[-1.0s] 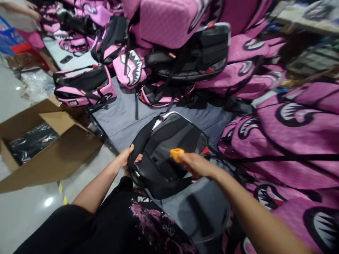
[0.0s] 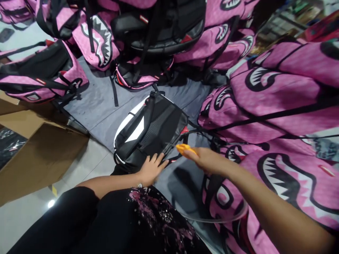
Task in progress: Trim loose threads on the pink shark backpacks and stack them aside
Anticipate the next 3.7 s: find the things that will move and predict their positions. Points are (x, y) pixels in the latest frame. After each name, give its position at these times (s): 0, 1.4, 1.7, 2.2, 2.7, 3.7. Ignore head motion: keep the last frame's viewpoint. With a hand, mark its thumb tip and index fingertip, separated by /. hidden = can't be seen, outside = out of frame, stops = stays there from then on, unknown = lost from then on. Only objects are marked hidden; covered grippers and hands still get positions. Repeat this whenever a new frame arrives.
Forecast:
orange air blow gun: (184, 150) hidden (152, 171) (153, 170) (162, 192) (137, 196)
left hand: (158, 170)/(166, 156) (128, 136)/(126, 132) (127, 132)/(131, 136) (126, 130)/(135, 135) (127, 132)/(137, 138) unknown

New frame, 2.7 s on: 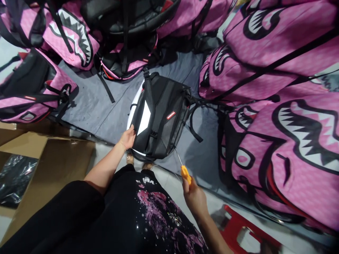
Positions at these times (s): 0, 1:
orange air blow gun: (185, 174) (161, 184)
right hand: (183, 176)/(184, 175) (161, 186)/(161, 185)

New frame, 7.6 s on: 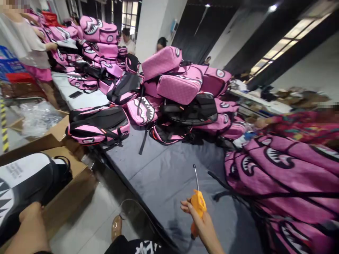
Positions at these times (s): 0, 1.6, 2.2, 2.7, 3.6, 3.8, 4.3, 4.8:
orange air blow gun: (198, 202) hidden (263, 250) (234, 211) outside outside outside outside
pink shark backpack: (99, 125) (255, 243) (259, 239) (219, 208) (227, 212) (230, 220) (237, 227) (227, 219)

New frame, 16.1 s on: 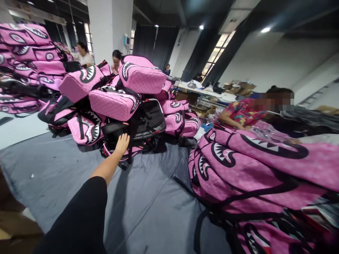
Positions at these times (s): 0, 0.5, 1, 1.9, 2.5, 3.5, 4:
black and white shark backpack: (137, 123) (139, 124) (169, 250) outside outside outside outside
left hand: (125, 145)/(129, 136) (131, 138)/(133, 134) outside (130, 248)/outside outside/(143, 253) (147, 246)/(152, 240) (147, 249)/(153, 237)

